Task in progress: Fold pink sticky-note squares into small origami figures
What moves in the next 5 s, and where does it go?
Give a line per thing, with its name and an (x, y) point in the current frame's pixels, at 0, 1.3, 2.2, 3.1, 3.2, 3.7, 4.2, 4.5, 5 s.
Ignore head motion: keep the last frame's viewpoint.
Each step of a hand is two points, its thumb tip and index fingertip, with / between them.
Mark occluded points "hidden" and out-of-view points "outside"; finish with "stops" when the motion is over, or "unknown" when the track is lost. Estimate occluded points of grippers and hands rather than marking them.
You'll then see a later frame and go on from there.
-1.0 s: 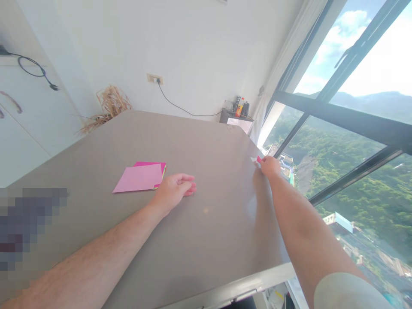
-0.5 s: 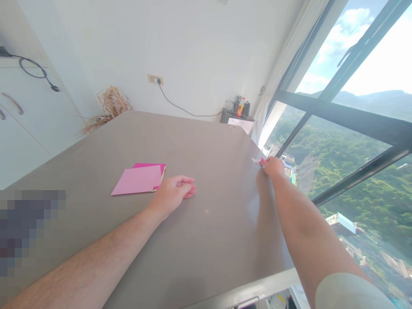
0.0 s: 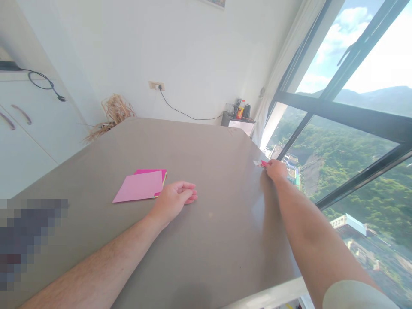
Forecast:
light pink sticky-note sheet: (140, 187) (140, 187) (140, 187) (141, 195) (138, 191) (191, 186) (196, 190) (194, 191) (185, 178)
left hand: (193, 191)/(195, 189) (194, 191)/(195, 188) (133, 172)/(138, 172) (145, 176)/(146, 179) (137, 167)/(140, 170) (183, 184)/(179, 188) (189, 185)/(185, 188) (188, 186)/(185, 188) (176, 177)/(173, 181)
right hand: (266, 165)/(267, 166) (269, 166)/(268, 166) (149, 196)/(152, 187) (152, 192)/(151, 198) (155, 186)/(153, 192) (206, 179)/(212, 184) (205, 189)/(209, 194) (206, 190)/(212, 195) (207, 186)/(203, 170)

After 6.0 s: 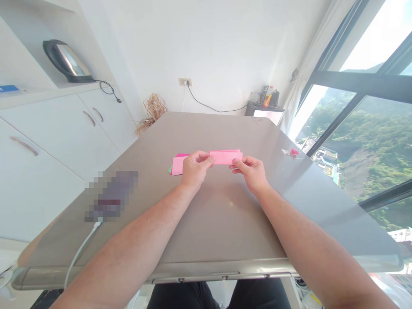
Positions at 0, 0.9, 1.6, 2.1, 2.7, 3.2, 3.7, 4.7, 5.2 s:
light pink sticky-note sheet: (226, 157) (226, 159) (226, 159) (225, 167) (231, 173) (227, 171) (227, 175) (226, 174) (224, 179)
left hand: (215, 156)/(211, 159) (215, 159)/(211, 155) (215, 159)/(211, 155) (215, 163)/(214, 155) (228, 167)/(225, 157) (227, 159)/(223, 164) (228, 161)/(224, 167) (219, 158)/(219, 163) (224, 163)/(224, 165)

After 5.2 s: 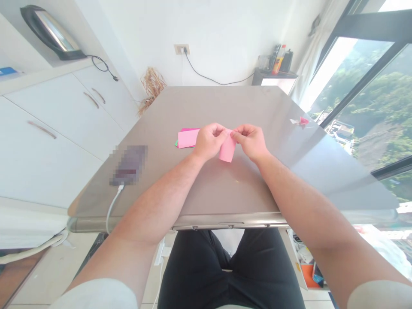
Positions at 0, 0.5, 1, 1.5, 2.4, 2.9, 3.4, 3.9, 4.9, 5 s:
light pink sticky-note sheet: (227, 147) (229, 144) (230, 145) (231, 143) (235, 135) (234, 134) (232, 129) (227, 132) (228, 139) (226, 137)
left hand: (227, 131)/(227, 134) (226, 133)/(226, 137) (231, 136)/(226, 143) (230, 140)/(226, 145) (226, 142)/(224, 143) (223, 140)/(222, 145) (218, 132)/(218, 137) (219, 130)/(219, 133) (220, 134)/(222, 138) (217, 133)/(219, 136)
right hand: (232, 133)/(235, 137) (235, 131)/(237, 135) (236, 133)/(239, 136) (238, 132)/(241, 136) (243, 125)/(246, 129) (243, 125)/(246, 129) (243, 123)/(245, 128) (236, 129)/(239, 131) (234, 135)/(233, 139) (237, 132)/(237, 136)

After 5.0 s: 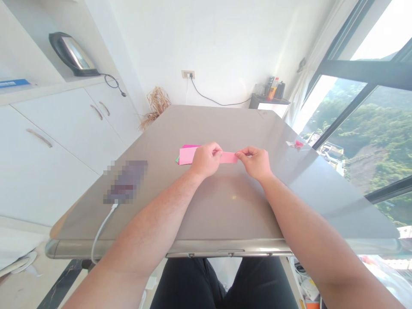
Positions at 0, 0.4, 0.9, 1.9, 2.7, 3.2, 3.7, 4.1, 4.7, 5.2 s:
light pink sticky-note sheet: (228, 157) (229, 160) (230, 165) (232, 172) (232, 175) stops
left hand: (219, 152)/(221, 155) (221, 154)/(223, 157) (226, 158)/(228, 162) (217, 157)/(221, 156) (220, 171)/(230, 172) (219, 171)/(231, 173) (225, 173)/(231, 174) unknown
right hand: (238, 153)/(238, 157) (235, 155)/(235, 156) (233, 159)/(233, 162) (238, 164)/(240, 166) (236, 170)/(235, 169) (238, 171)/(234, 173) (241, 174)/(232, 176) (242, 169)/(239, 171) (240, 175)/(234, 180) (241, 175)/(233, 180)

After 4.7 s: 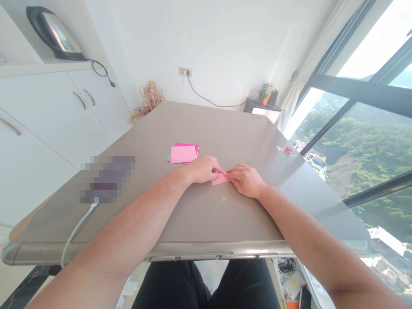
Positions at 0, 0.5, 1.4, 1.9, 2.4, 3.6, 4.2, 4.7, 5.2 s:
right hand: (232, 177)/(226, 181) (233, 177)/(225, 182) (233, 177)/(225, 182) (233, 177)/(226, 181) (237, 177)/(229, 180) (243, 178)/(229, 181) (237, 174)/(229, 176) (233, 173)/(227, 170) (230, 178)/(232, 182)

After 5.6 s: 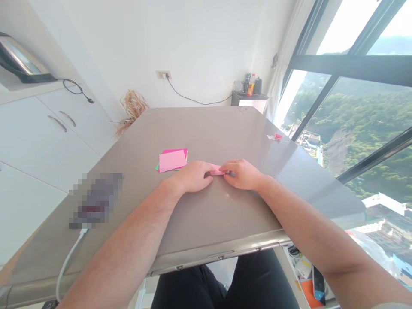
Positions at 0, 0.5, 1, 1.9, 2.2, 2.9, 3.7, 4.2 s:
right hand: (228, 174)/(222, 176) (229, 170)/(225, 174) (226, 166)/(226, 168) stops

